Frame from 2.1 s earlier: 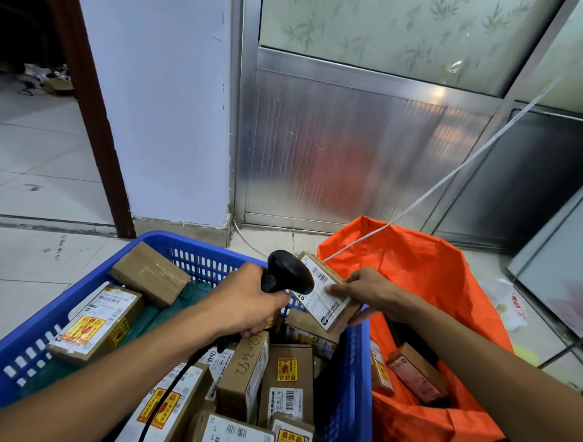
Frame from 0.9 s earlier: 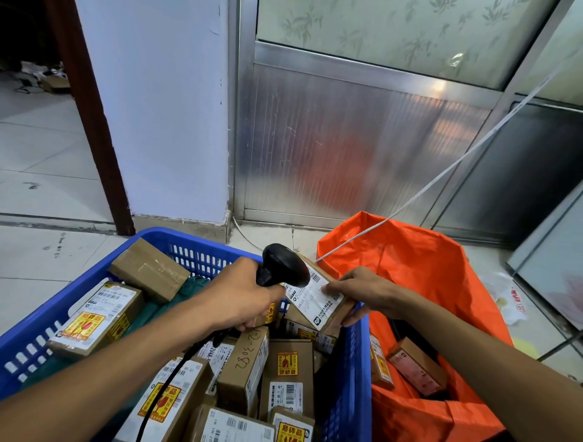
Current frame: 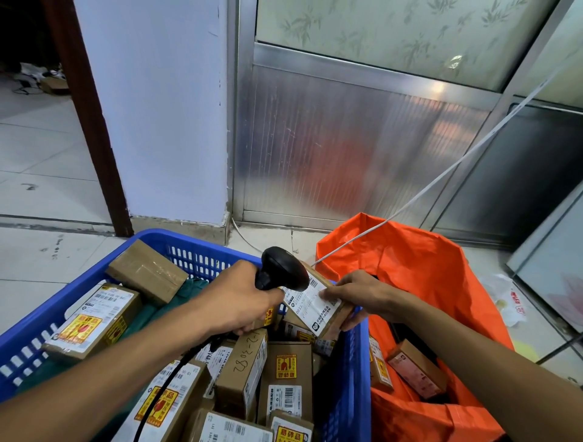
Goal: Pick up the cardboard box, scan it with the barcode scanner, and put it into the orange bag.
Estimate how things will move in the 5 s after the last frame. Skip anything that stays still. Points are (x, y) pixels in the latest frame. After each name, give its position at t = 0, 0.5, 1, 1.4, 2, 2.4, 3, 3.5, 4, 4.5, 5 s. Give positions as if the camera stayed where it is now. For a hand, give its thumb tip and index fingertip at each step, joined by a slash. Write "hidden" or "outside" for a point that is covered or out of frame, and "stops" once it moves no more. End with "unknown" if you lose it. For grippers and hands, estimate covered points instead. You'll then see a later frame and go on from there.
black barcode scanner: (281, 271) (282, 271) (283, 272) (281, 272) (288, 282) (293, 287) (295, 289) (293, 289) (295, 293) (296, 293) (291, 285)
cardboard box with white label: (316, 303) (316, 304) (316, 306) (340, 284) (400, 277) (411, 310) (392, 331) (395, 338) (381, 330) (395, 326) (388, 340)
left hand: (282, 292)/(270, 303) (282, 291)/(271, 307) (282, 292)/(272, 306) (283, 293)/(274, 299) (288, 303)/(279, 312) (293, 310)/(285, 313) (295, 308)/(287, 312) (295, 306)/(286, 310) (296, 309)/(288, 313) (297, 310)/(288, 315) (287, 307)/(279, 318)
right hand: (322, 296)/(326, 304) (321, 295)/(326, 303) (322, 295)/(327, 303) (346, 284)/(349, 291) (398, 280)/(397, 285) (402, 314)/(414, 317) (392, 340)/(403, 335) (393, 348)/(414, 348) (391, 355)/(398, 358) (368, 335)/(371, 330) (368, 297)/(364, 296)

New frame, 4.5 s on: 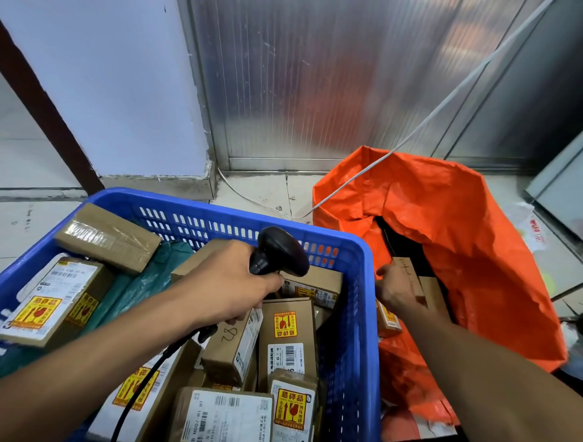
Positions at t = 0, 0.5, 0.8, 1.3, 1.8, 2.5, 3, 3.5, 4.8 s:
black barcode scanner: (280, 252) (269, 245) (261, 243) (257, 234) (263, 234) (261, 231) (256, 223) (248, 207) (252, 211)
cardboard box with large white label: (224, 416) (224, 416) (224, 416) (224, 416) outside (228, 424) (284, 310) (300, 246) (301, 248)
left hand: (281, 275)/(271, 281) (266, 273)/(255, 289) (262, 267)/(249, 285) (257, 263)/(245, 277) (263, 261)/(252, 270) (260, 261)/(252, 265) (256, 250)/(247, 259) (251, 232)/(245, 239) (253, 238)/(242, 249)
right hand: (374, 284)/(377, 279) (372, 244)/(368, 244) (338, 259)/(342, 249) (253, 389)/(246, 381) (250, 431)/(242, 409) (261, 400)/(258, 367) (307, 300)/(313, 283) (313, 245)/(320, 254) (315, 243)/(319, 251)

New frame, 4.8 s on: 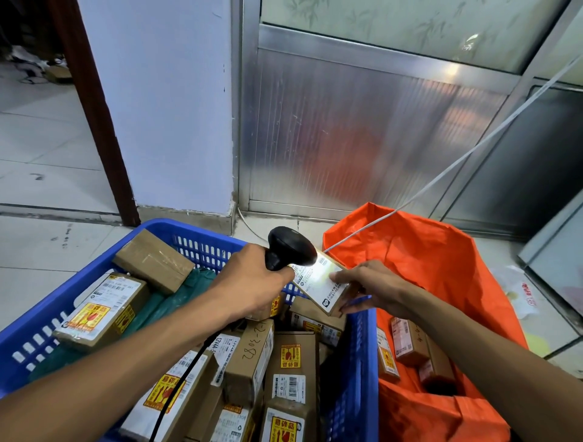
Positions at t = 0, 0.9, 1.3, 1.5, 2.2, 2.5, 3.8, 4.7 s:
black barcode scanner: (290, 249) (289, 250) (292, 254) (296, 257) (301, 258) (295, 253) (288, 245) (293, 246)
cardboard box with large white label: (322, 281) (346, 263) (396, 257) (415, 276) (388, 343) (388, 340) hidden hidden
left hand: (288, 268)/(279, 276) (288, 269)/(280, 277) (292, 272)/(281, 282) (296, 276)/(286, 288) (299, 279)/(290, 291) (292, 274)/(285, 287) (287, 268)/(279, 274) (292, 265)/(279, 272)
right hand: (331, 279)/(333, 287) (356, 268)/(357, 273) (403, 264)/(405, 266) (419, 282)/(426, 287) (384, 349)/(397, 353) (378, 352)/(390, 363) (259, 378)/(241, 326) (262, 373)/(261, 328)

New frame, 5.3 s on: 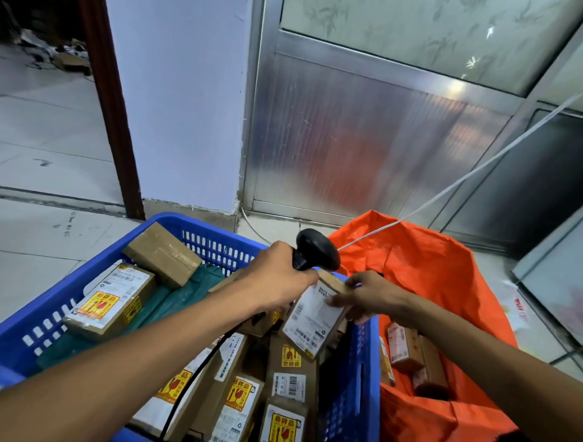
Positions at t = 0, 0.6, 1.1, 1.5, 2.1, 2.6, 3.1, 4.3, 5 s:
black barcode scanner: (315, 252) (314, 264) (300, 252) (297, 243) (300, 247) (301, 249) (301, 250) stops
cardboard box with handwritten 3082: (316, 314) (339, 288) (342, 259) (334, 255) (339, 256) (343, 257) (371, 253) (423, 322) (407, 340)
left hand: (317, 272)/(303, 278) (314, 282)/(297, 290) (302, 271)/(297, 287) (303, 261)/(294, 275) (306, 263)/(295, 280) (304, 267)/(296, 279) (304, 268)/(298, 281) (307, 275)/(302, 287) (304, 274)/(301, 285)
right hand: (326, 303)/(339, 301) (351, 283)/(359, 284) (351, 285)/(345, 267) (337, 283)/(331, 266) (338, 282)/(332, 266) (341, 279)/(338, 266) (369, 269)/(367, 260) (422, 326)/(434, 326) (401, 340)/(413, 335)

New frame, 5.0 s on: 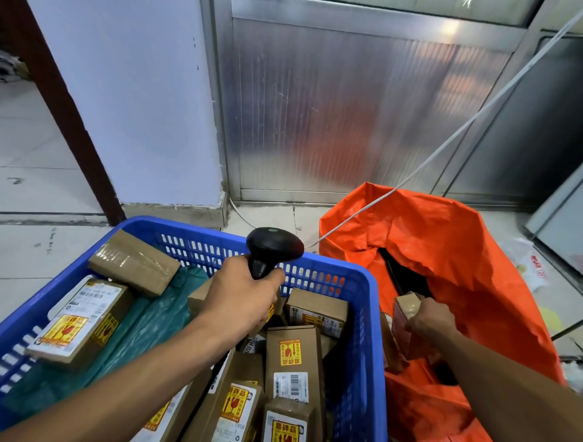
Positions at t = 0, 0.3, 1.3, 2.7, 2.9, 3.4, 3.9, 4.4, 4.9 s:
cardboard box with handwritten 3082: (412, 324) (399, 327) (401, 336) stops
small cardboard box with fragile sticker: (288, 424) (288, 424) (288, 424) (286, 432) (297, 387) (333, 302) (337, 262) stops
right hand: (407, 321)/(421, 314) (399, 313)/(407, 312) (284, 379)/(284, 370) (281, 409)/(284, 379) (292, 373)/(299, 346) (341, 293)/(359, 271) (351, 262)/(364, 259) (345, 266)/(363, 257) (347, 267)/(364, 257)

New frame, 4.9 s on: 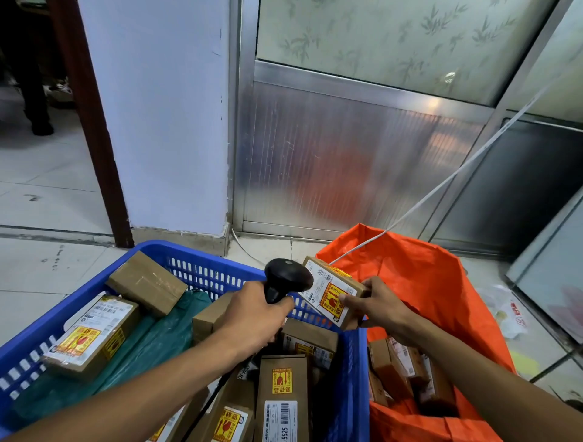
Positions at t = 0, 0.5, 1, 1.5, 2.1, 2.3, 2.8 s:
small cardboard box with fragile sticker: (332, 293) (331, 294) (332, 295) (334, 296) (396, 295) (410, 322) (415, 351)
right hand: (340, 297)/(355, 289) (341, 299)/(355, 290) (341, 299)/(355, 291) (343, 300)/(357, 291) (402, 303)/(410, 314) (414, 328)/(428, 335) (418, 342)/(446, 339)

